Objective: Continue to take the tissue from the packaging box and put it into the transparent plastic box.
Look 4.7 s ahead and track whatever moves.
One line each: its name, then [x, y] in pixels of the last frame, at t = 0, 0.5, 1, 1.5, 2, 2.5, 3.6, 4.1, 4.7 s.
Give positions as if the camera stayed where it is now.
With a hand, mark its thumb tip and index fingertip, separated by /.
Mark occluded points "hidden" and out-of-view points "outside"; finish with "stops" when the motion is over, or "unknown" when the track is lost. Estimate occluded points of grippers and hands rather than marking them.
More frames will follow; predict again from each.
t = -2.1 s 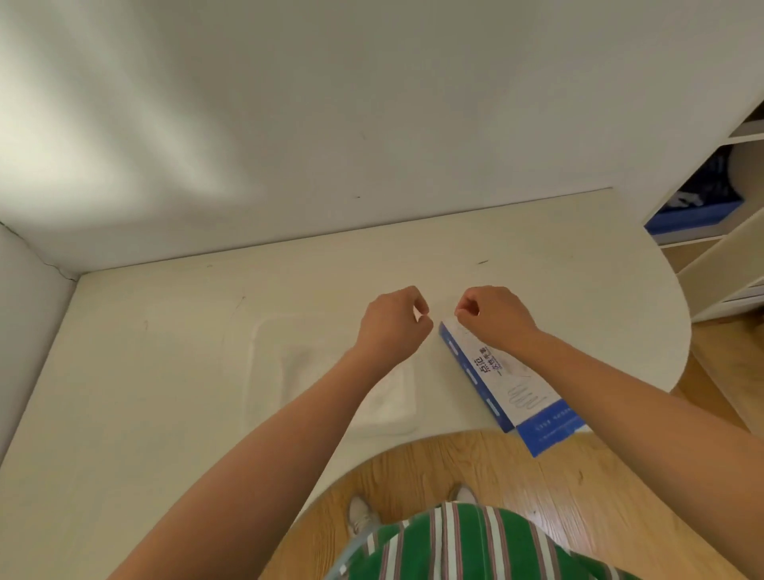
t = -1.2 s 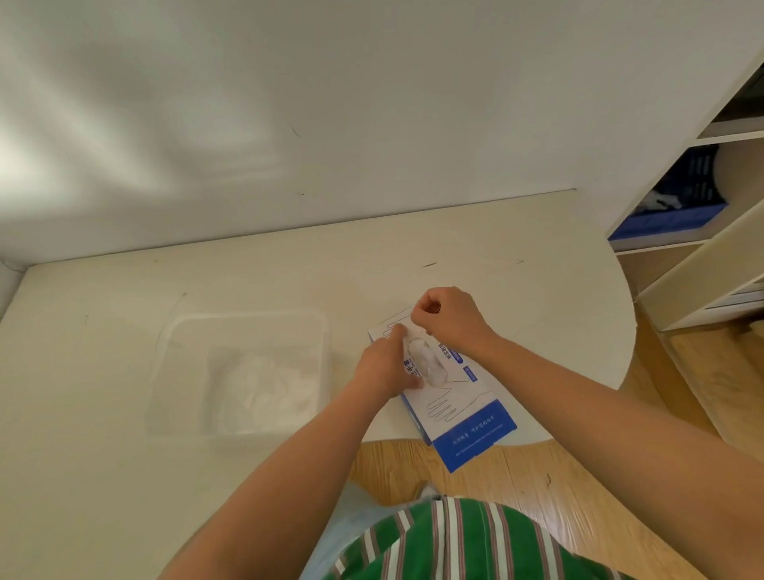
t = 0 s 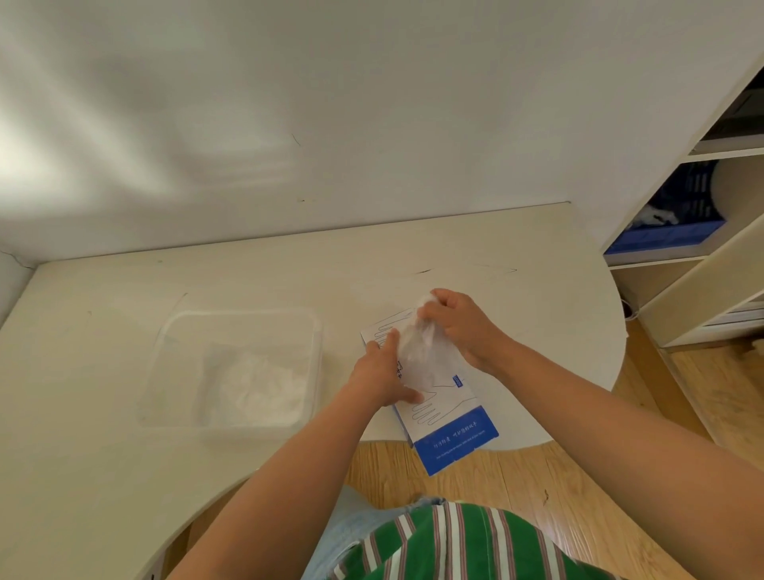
thin translucent plastic glove: [425, 341] [397, 322] [422, 374] [400, 384] [394, 383] [344, 384] [156, 379] [177, 389] [216, 382]
thin translucent plastic glove: hidden hidden hidden hidden [448, 383] [432, 400] [386, 402] stops
left hand: [423, 397]/[392, 334] [351, 314]/[379, 314] [396, 335]/[394, 334] [377, 316]/[375, 347] [381, 336]/[382, 338] [323, 317]/[338, 320] [199, 342]/[200, 345] [200, 351]/[200, 335] [225, 420]/[237, 346]
right hand: [418, 314]/[432, 316] [422, 329]/[415, 301] [407, 324]/[417, 327] [436, 343]/[424, 347] [466, 327]/[447, 335] [412, 362]/[414, 360] [251, 355]/[260, 339] [253, 396]/[246, 358] [280, 421]/[263, 353]

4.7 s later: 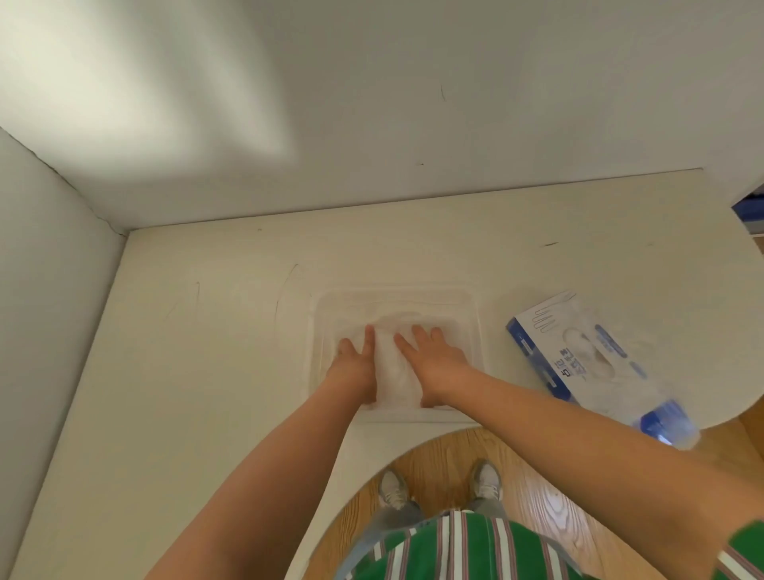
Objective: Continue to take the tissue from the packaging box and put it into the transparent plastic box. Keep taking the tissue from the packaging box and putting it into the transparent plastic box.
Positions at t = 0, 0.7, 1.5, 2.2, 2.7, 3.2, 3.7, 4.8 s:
blue and white packaging box: [592, 365] [592, 365] [592, 365] [592, 365] [592, 365] [592, 365] [592, 365] [589, 387]
thin translucent plastic glove: [393, 362] [462, 379] [462, 379] hidden hidden hidden hidden hidden
thin translucent plastic glove: [621, 377] [621, 377] [658, 358] [443, 351] [400, 357] [400, 362] [396, 363] [439, 362]
left hand: [370, 397]/[370, 321] [458, 297]/[454, 292] [603, 298]/[551, 251] [408, 304]/[404, 318] [359, 336]/[363, 322] [377, 364]/[376, 326] [378, 399]/[371, 321] [578, 368]/[561, 322]
right hand: [426, 399]/[399, 329] [509, 289]/[507, 294] [617, 316]/[633, 308] [459, 327]/[461, 314] [412, 369]/[400, 326] [416, 394]/[395, 333] [411, 402]/[403, 322] [578, 342]/[591, 354]

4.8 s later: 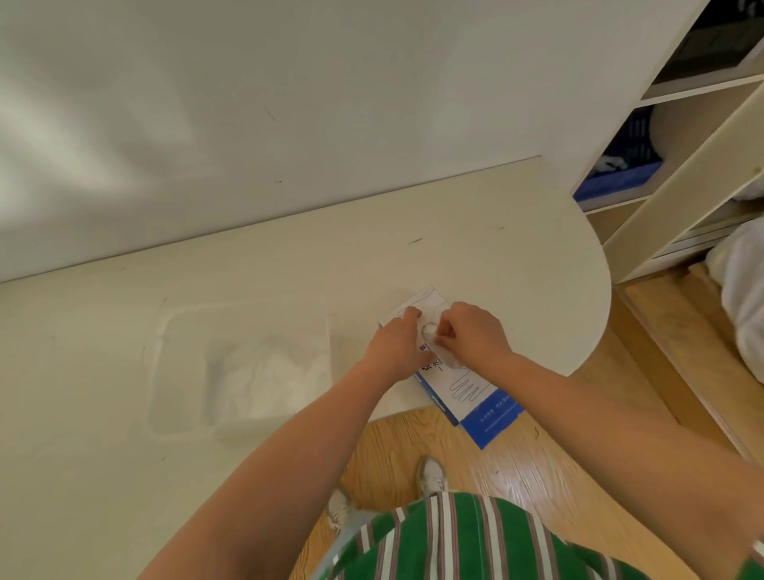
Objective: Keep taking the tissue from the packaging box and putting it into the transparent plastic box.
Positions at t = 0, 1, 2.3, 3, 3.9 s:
thin translucent plastic glove: [434, 338] [443, 292] [265, 342] [254, 357] [267, 380]
left hand: [433, 353]/[418, 313] [394, 300]/[407, 302] [221, 297]/[251, 313] [226, 310]/[246, 331] [246, 362]/[251, 345]
right hand: [430, 329]/[446, 338] [438, 269]/[431, 252] [275, 317]/[274, 289] [267, 341]/[257, 306] [286, 398]/[261, 348]

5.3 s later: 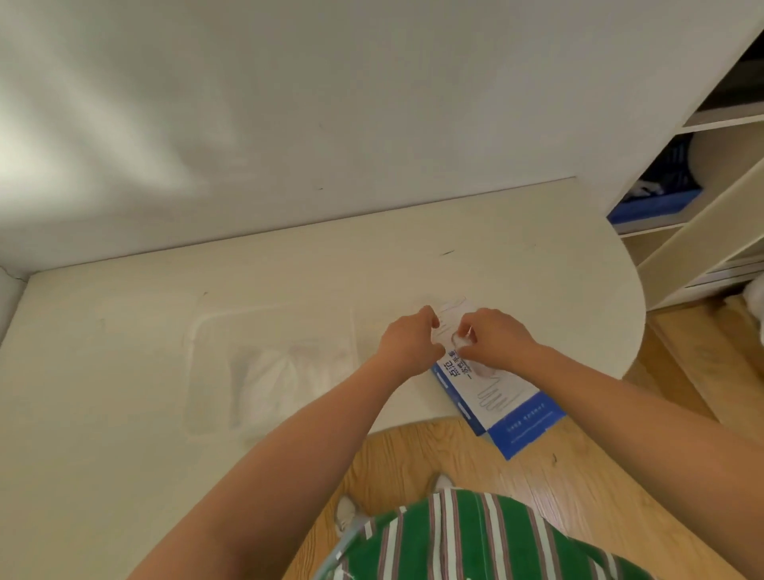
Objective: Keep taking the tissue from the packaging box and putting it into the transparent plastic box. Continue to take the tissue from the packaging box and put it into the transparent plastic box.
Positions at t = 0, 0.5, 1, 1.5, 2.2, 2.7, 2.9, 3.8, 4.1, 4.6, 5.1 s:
thin translucent plastic glove: [475, 356] [470, 354] [478, 355] [478, 353] [481, 346] [486, 331] [485, 331] [485, 317] [471, 321] [413, 311] [344, 320]
left hand: [439, 344]/[434, 322] [454, 371]/[442, 327] [457, 371]/[444, 326] [456, 373]/[443, 328] [455, 372]/[441, 328] [456, 372]/[439, 331] [456, 372]/[439, 330] [487, 303]/[474, 282] [440, 292]/[449, 313] [379, 284]/[395, 276] [315, 296]/[321, 273]
right hand: [456, 343]/[458, 336] [462, 340]/[462, 342] [468, 334]/[463, 338] [474, 340]/[482, 346] [466, 319]/[480, 322] [493, 286]/[492, 287] [490, 303]/[492, 298] [491, 269]/[485, 292] [459, 343]/[460, 331] [453, 324]/[458, 330] [356, 302]/[362, 303]

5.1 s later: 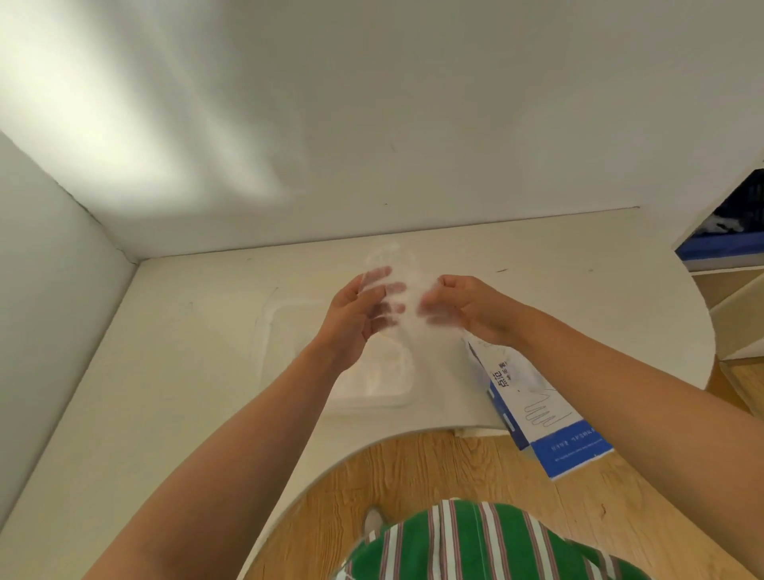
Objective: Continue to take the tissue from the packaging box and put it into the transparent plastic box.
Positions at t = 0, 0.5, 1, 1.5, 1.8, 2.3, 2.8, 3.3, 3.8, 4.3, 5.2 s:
thin translucent plastic glove: [412, 311] [346, 343] [333, 355] [343, 367] [345, 368] [358, 362] [358, 362] [358, 362] [358, 362] [358, 362] hidden
thin translucent plastic glove: [523, 372] [523, 372] [523, 372] [523, 372] [523, 372] [529, 373] [535, 374] [545, 329] [535, 320] [461, 281] [339, 355]
left hand: [385, 291]/[392, 272] [316, 314]/[317, 319] [311, 329]/[318, 318] [333, 381]/[331, 349] [327, 402]/[331, 339] [356, 313]/[356, 304] [498, 364]/[498, 341] [505, 382]/[498, 336] [538, 300]/[534, 317] [441, 275]/[460, 274] [310, 328]/[312, 338]
right hand: [422, 299]/[426, 301] [358, 325]/[357, 299] [339, 366]/[332, 343] [342, 394]/[336, 349] [370, 393]/[362, 335] [378, 304]/[374, 306] [512, 358]/[533, 359] [557, 274]/[558, 284] [544, 253]/[541, 270] [482, 274]/[490, 274] [342, 311]/[336, 298]

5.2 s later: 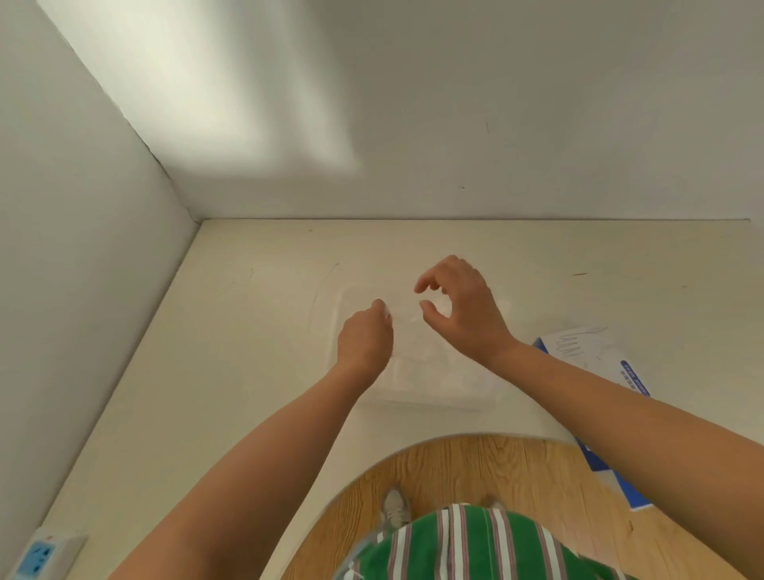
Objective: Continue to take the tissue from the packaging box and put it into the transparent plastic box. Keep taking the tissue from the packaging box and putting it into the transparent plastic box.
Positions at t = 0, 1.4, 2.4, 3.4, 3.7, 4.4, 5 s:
blue and white packaging box: [605, 401] [605, 401] [616, 428] [613, 413] stops
thin translucent plastic glove: [418, 349] [444, 358] [444, 358] [444, 358] [444, 358] hidden hidden
thin translucent plastic glove: hidden hidden [615, 362] [554, 302] [512, 322] [421, 336] [403, 357]
left hand: [380, 314]/[380, 324] [436, 315]/[434, 320] [585, 397]/[573, 352] [546, 297]/[547, 293] [503, 305]/[514, 302] [411, 298]/[415, 317] [373, 349]/[367, 324]
right hand: [424, 302]/[420, 288] [460, 293]/[445, 293] [625, 329]/[627, 331] [556, 294]/[547, 287] [525, 294]/[509, 321] [432, 298]/[425, 287] [411, 387]/[398, 331]

